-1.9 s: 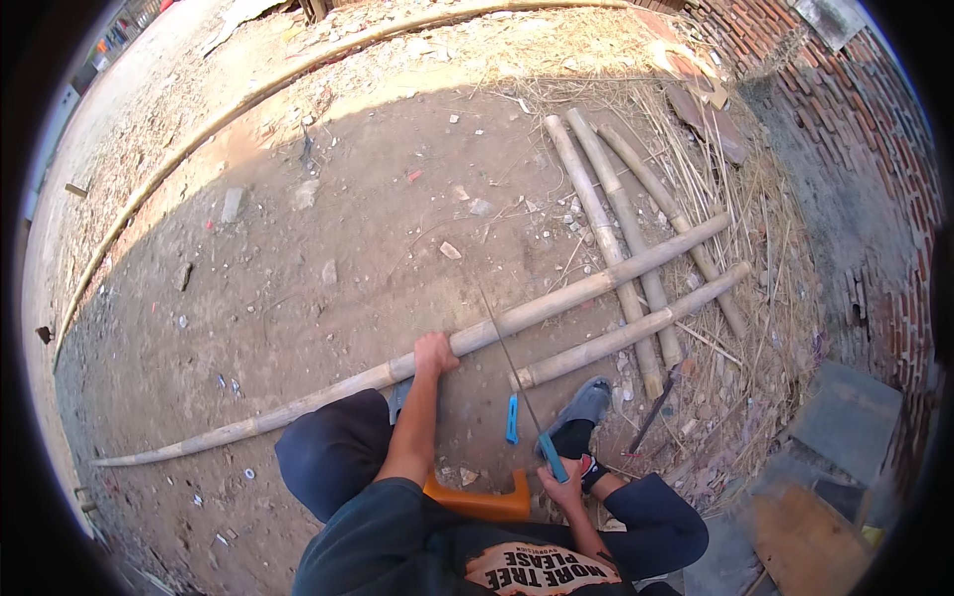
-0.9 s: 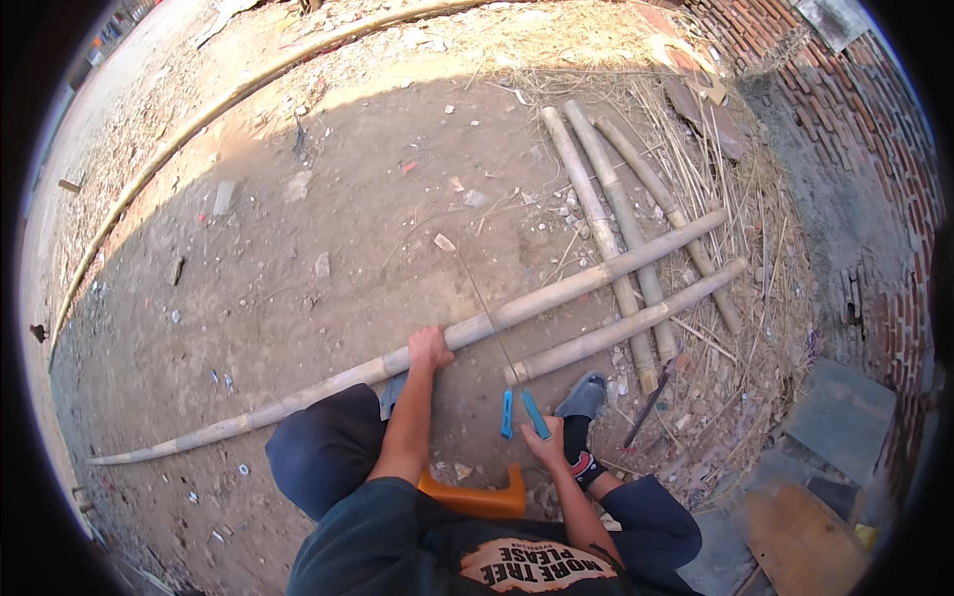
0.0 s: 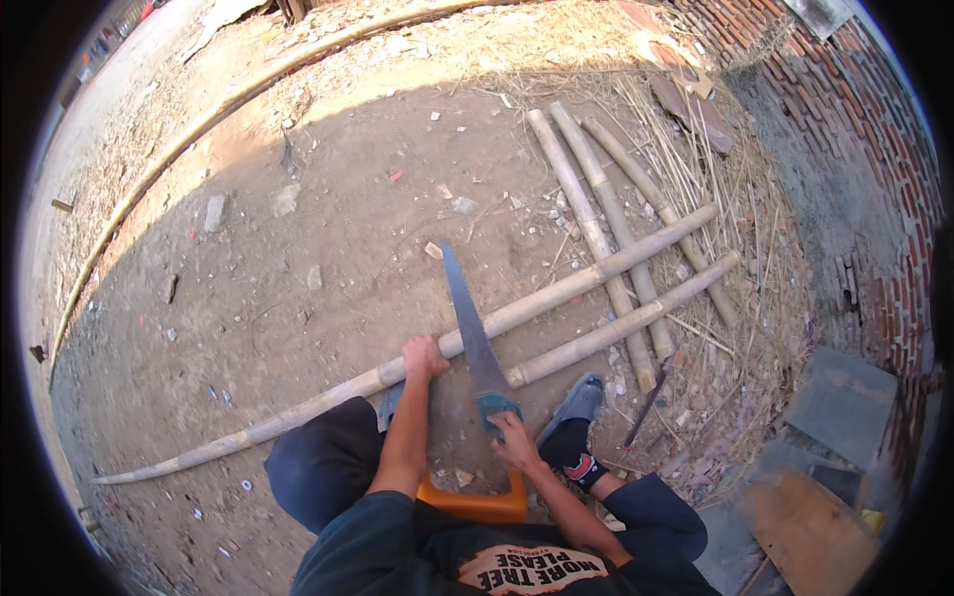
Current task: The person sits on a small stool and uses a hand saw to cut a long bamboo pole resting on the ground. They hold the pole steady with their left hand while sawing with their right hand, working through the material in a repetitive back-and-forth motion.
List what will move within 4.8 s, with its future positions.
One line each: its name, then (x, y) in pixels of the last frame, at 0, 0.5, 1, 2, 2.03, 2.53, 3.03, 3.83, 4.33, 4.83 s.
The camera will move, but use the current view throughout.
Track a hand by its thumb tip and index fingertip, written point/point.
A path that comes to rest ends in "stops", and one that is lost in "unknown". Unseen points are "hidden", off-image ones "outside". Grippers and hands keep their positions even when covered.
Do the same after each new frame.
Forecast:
hand saw with teal handle: (477, 346) (474, 358) (474, 358) (473, 360) (472, 360) (471, 366) (499, 375) (505, 378) (516, 397) (520, 408)
short cut bamboo piece: (632, 322) (633, 321) (668, 343) (711, 207) stops
right hand: (496, 435)/(498, 417) (545, 350)/(559, 365) (596, 404)/(619, 407) (507, 411)/(516, 396) (489, 421)/(499, 406) (488, 448)/(492, 432) (523, 451)/(531, 443) (529, 443)/(533, 449) (540, 464)/(548, 473) (547, 476)/(553, 485)

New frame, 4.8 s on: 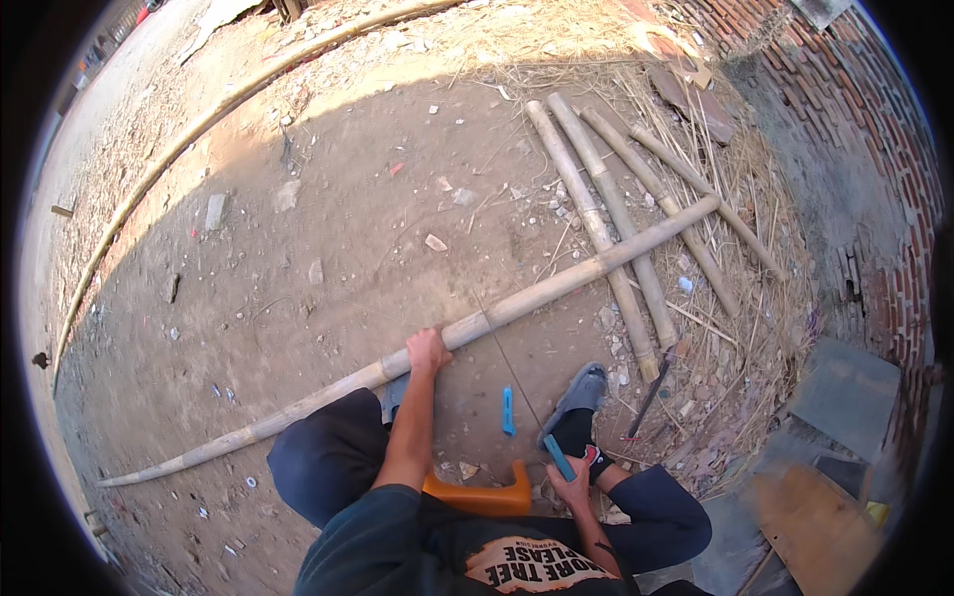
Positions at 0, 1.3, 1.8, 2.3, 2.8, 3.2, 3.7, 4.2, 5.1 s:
hand saw with teal handle: (525, 398) (513, 373) (527, 406) (540, 402) (522, 371) (534, 415) (524, 398) (497, 340) (537, 405)
right hand: (552, 466)/(558, 476) (536, 442)/(544, 449) (553, 478)/(561, 485) (567, 470)/(571, 478) (548, 439)/(554, 449) (561, 484)/(572, 493) (549, 468)/(560, 476) (517, 405)/(528, 413) (567, 480)/(580, 489)

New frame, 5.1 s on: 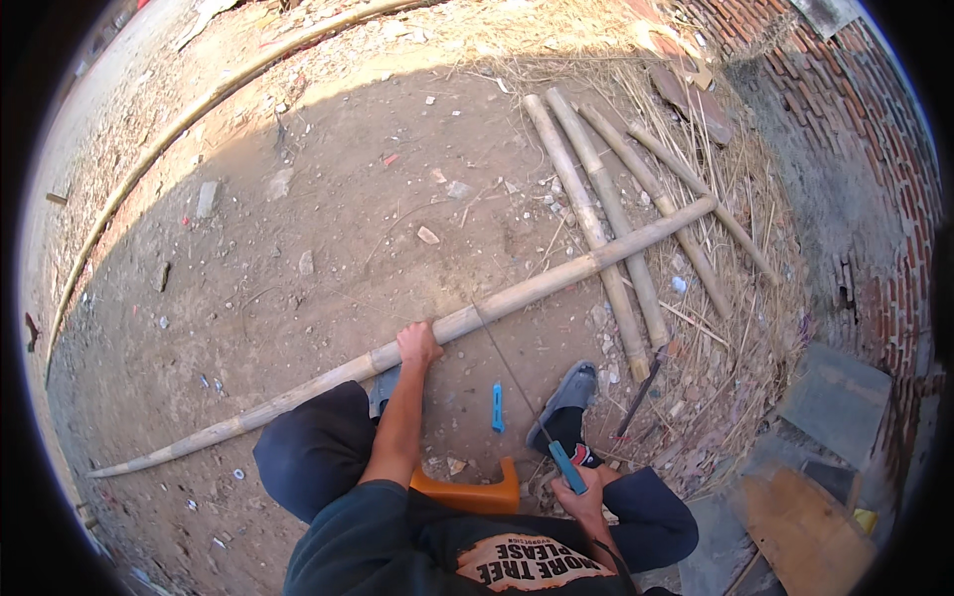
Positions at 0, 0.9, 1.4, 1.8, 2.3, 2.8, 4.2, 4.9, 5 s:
hand saw with teal handle: (526, 402) (503, 361) (482, 313) (528, 400) (543, 384) (521, 395) (504, 363) (514, 383) (515, 396)
left hand: (432, 348)/(429, 331) (432, 345)/(429, 329) (437, 345)/(432, 328) (432, 347)/(427, 331) (433, 364)/(428, 356) (438, 364)/(432, 353) (439, 359)/(436, 340) stops
right hand: (555, 478)/(568, 487) (523, 429)/(535, 439) (499, 379)/(511, 386) (548, 488)/(558, 496) (554, 476)/(565, 486) (546, 475)/(559, 483) (530, 441)/(542, 450) (538, 465)/(550, 474) (536, 474)/(550, 482)

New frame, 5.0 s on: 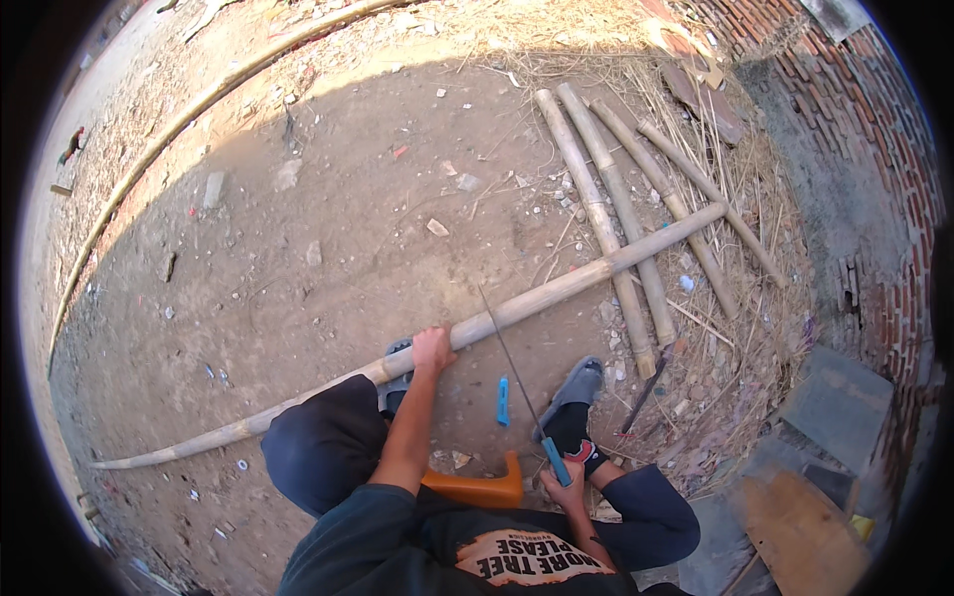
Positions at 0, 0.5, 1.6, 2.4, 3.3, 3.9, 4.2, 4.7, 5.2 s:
hand saw with teal handle: (523, 390) (526, 390) (523, 385) (513, 352) (528, 391) (530, 401) (508, 347) (535, 386) (528, 405)
right hand: (542, 469)/(554, 477) (549, 473)/(562, 481) (546, 465)/(559, 472) (530, 420)/(541, 426) (551, 473)/(563, 482) (550, 479)/(563, 488) (524, 420)/(536, 429) (556, 471)/(567, 479) (546, 480)/(558, 489)

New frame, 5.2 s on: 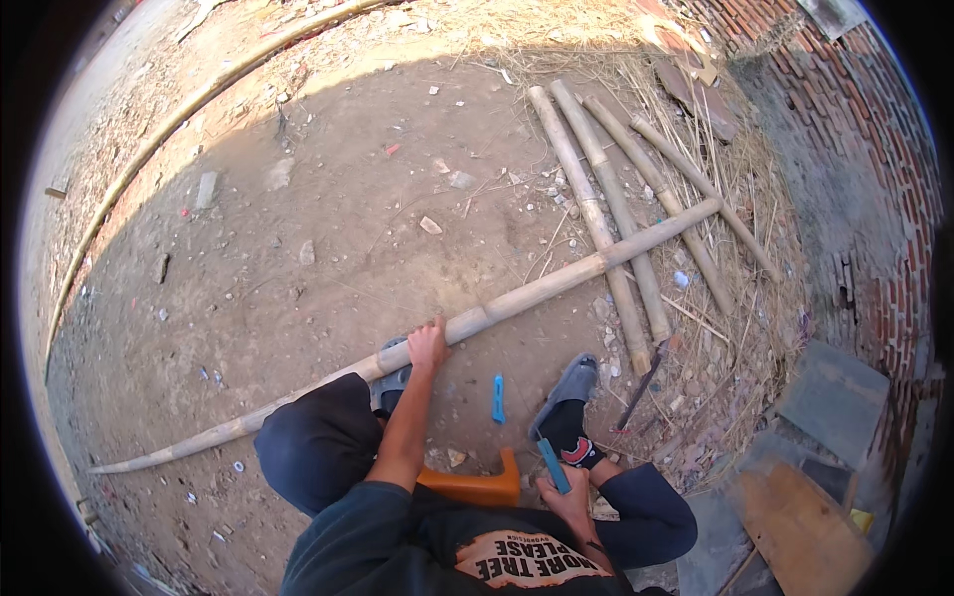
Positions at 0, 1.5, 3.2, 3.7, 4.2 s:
hand saw with teal handle: (522, 402) (531, 369) (611, 375) (538, 381) (536, 385)
left hand: (443, 348)/(438, 327) (463, 355)/(451, 333) stops
right hand: (542, 478)/(555, 486) (551, 417)/(561, 423) (618, 445)/(617, 457) (564, 449)/(568, 459) (556, 457)/(569, 468)

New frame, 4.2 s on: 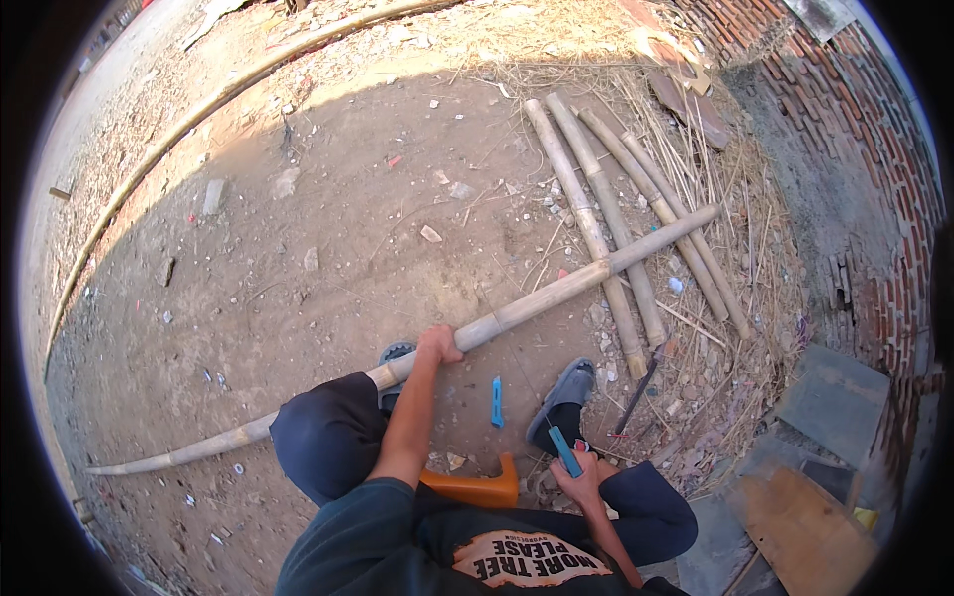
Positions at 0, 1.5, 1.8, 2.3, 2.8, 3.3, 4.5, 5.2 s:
hand saw with teal handle: (531, 387) (523, 384) (518, 371) (516, 364) (519, 373) (526, 379) (508, 343) (517, 366)
right hand: (551, 457)/(564, 468) (545, 461)/(556, 469) (540, 446)/(553, 453) (540, 443)/(553, 451) (538, 448)/(550, 455) (550, 455)/(561, 462) (530, 418)/(541, 426) (541, 443)/(552, 451)

